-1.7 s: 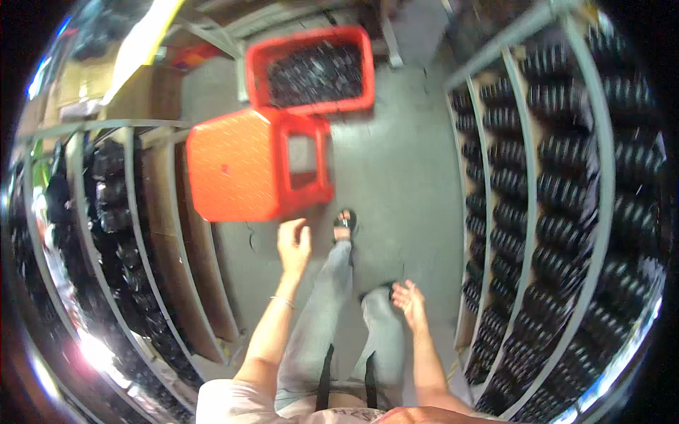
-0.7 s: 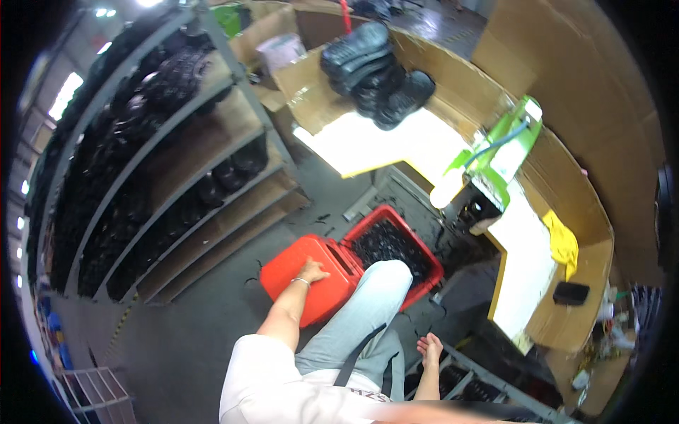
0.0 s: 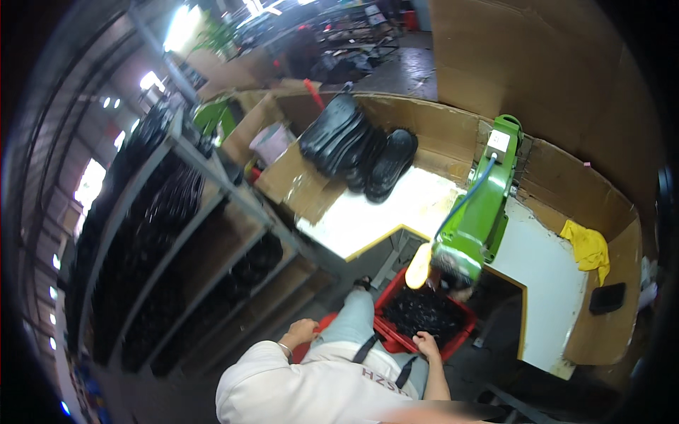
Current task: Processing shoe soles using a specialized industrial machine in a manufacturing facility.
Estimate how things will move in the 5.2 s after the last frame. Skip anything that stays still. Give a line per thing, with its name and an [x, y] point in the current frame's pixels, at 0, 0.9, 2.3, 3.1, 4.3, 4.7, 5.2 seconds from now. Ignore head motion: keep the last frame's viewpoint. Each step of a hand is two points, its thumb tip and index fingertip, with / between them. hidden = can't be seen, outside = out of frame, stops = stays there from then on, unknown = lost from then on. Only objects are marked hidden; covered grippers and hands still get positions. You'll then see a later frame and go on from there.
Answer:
black rubber shoe sole: [327, 123] [312, 129] [439, 308] [413, 281] [453, 314] [447, 307] [402, 282]
left hand: [318, 335]/[318, 328] [286, 147]/[288, 142] [404, 301]/[405, 289] [386, 272]/[385, 259] [435, 308]/[435, 296] [412, 287]/[413, 274] [366, 267]/[366, 256]
right hand: [413, 338]/[418, 332] [376, 349]/[380, 350] [454, 321]/[486, 328] [434, 301]/[471, 300] [468, 332]/[484, 335] [469, 327]/[500, 332] [426, 302]/[453, 298]

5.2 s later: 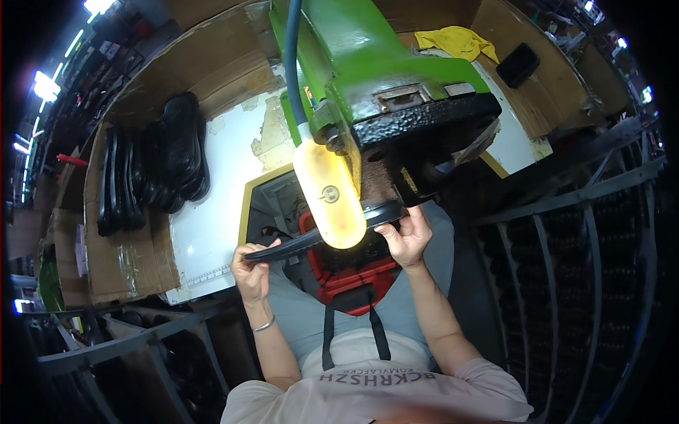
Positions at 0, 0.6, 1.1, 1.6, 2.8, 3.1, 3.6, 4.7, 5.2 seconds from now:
black rubber shoe sole: [320, 235] [413, 197] [329, 233] [370, 212] [441, 208] [462, 72] hidden hidden hidden
black rubber shoe sole: [186, 141] [186, 141] [186, 141] [186, 141] [186, 141] [182, 141] [198, 157] [392, 209] [334, 223]
left hand: [267, 264]/[255, 254] [359, 219]/[349, 214] [286, 258]/[264, 251] [371, 228]/[354, 213] [302, 239]/[295, 218] [195, 175]/[176, 156] [182, 202]/[178, 208] [348, 248]/[331, 232] [304, 247]/[283, 233]
right hand: [372, 228]/[397, 191] [473, 188]/[495, 163] [379, 222]/[401, 188] [373, 218]/[379, 190] [439, 191]/[444, 167] [468, 110]/[469, 98] [473, 165]/[480, 155] [444, 199]/[469, 165] [401, 201]/[433, 163]

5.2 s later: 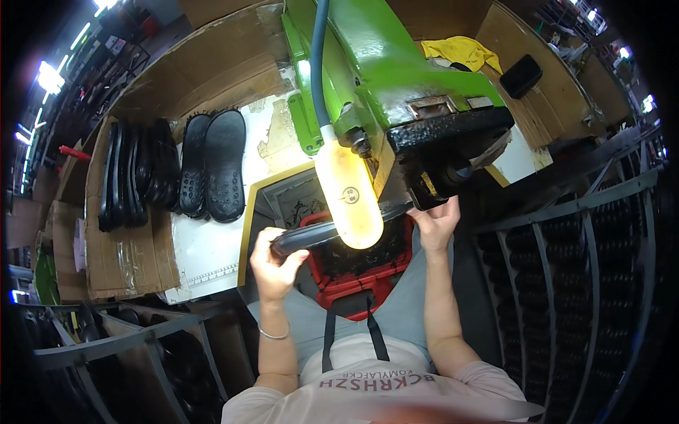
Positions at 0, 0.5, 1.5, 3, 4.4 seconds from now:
black rubber shoe sole: [337, 228] [349, 233] [385, 221] [393, 221] [328, 240]
left hand: [308, 251]/[286, 237] [345, 233]/[338, 222] [384, 239]/[372, 226] [366, 228]/[363, 217] [274, 269]/[261, 260]
right hand: [405, 207]/[437, 171] [366, 223]/[398, 205] [405, 226]/[422, 181] [379, 220]/[400, 203] [382, 229]/[408, 200]

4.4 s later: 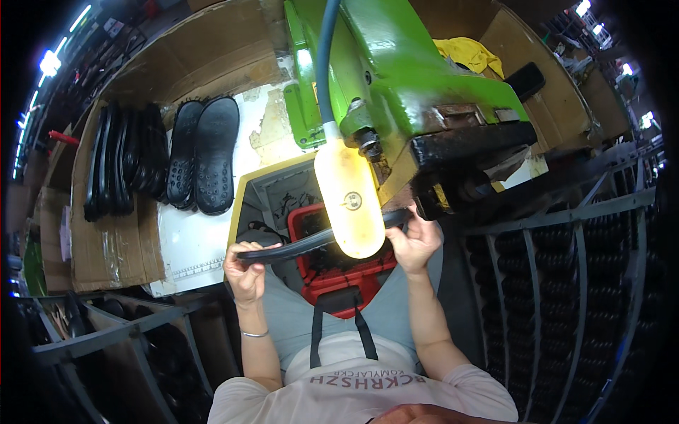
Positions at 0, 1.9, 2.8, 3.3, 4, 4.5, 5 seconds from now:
black rubber shoe sole: [320, 240] [489, 117] [463, 66] stops
black rubber shoe sole: [216, 155] [216, 155] [393, 226] [341, 222] [347, 221] [325, 223] [383, 217]
left hand: [262, 265]/[250, 255] [251, 205]/[243, 207] [349, 269]/[329, 243] [302, 250]/[280, 230] [313, 249]/[292, 229] [285, 253]/[274, 237] [368, 231]/[362, 216]
right hand: [375, 229]/[403, 201] [485, 139]/[496, 118] [449, 212]/[483, 180] [398, 205]/[430, 173] [421, 198]/[449, 172] [363, 219]/[400, 196] [375, 218]/[385, 200]

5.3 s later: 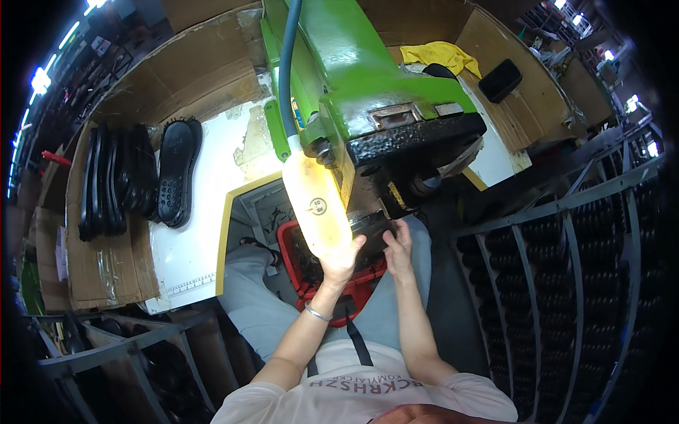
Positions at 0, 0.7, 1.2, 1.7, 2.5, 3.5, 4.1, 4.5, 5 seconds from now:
black rubber shoe sole: [363, 229] [369, 222] [378, 220] [341, 232] [384, 212] [386, 214] [313, 241] [363, 224] [389, 218]
left hand: [357, 234]/[344, 224] [360, 238]/[348, 224] [347, 237]/[331, 219] [288, 253]/[271, 244] [350, 227]/[336, 223] [345, 228]/[334, 223] [290, 257]/[267, 254] [348, 234]/[335, 213] [341, 241]/[317, 219]
right hand: [384, 232]/[391, 215] [370, 226]/[386, 197] [417, 215]/[438, 196] [400, 224]/[425, 190] [435, 214]/[467, 190] [430, 211]/[457, 186] [354, 232]/[376, 205] [358, 223]/[368, 202] [439, 207]/[465, 198]

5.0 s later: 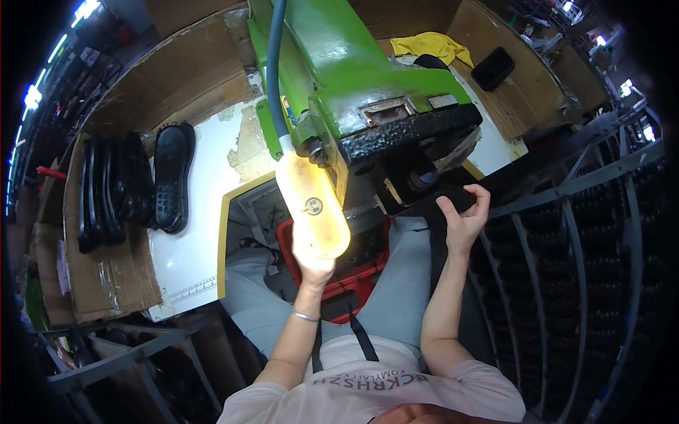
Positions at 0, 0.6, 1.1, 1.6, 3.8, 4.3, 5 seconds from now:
black rubber shoe sole: [387, 212] [327, 248] [383, 210] [330, 256] [432, 64] stops
black rubber shoe sole: [172, 176] [172, 176] [172, 176] [172, 176] [375, 213] [304, 231] [356, 215]
left hand: [340, 237]/[315, 217] [309, 277]/[286, 268] [331, 243]/[313, 231] [302, 285]/[296, 275] [342, 241]/[319, 226] [265, 255]/[246, 244] [340, 230]/[335, 216]
right hand: [438, 199]/[463, 188] [370, 230]/[401, 198] [431, 198]/[478, 170] [347, 238]/[370, 215] [414, 206]/[455, 170] [366, 216]/[396, 183] [355, 217]/[375, 191]

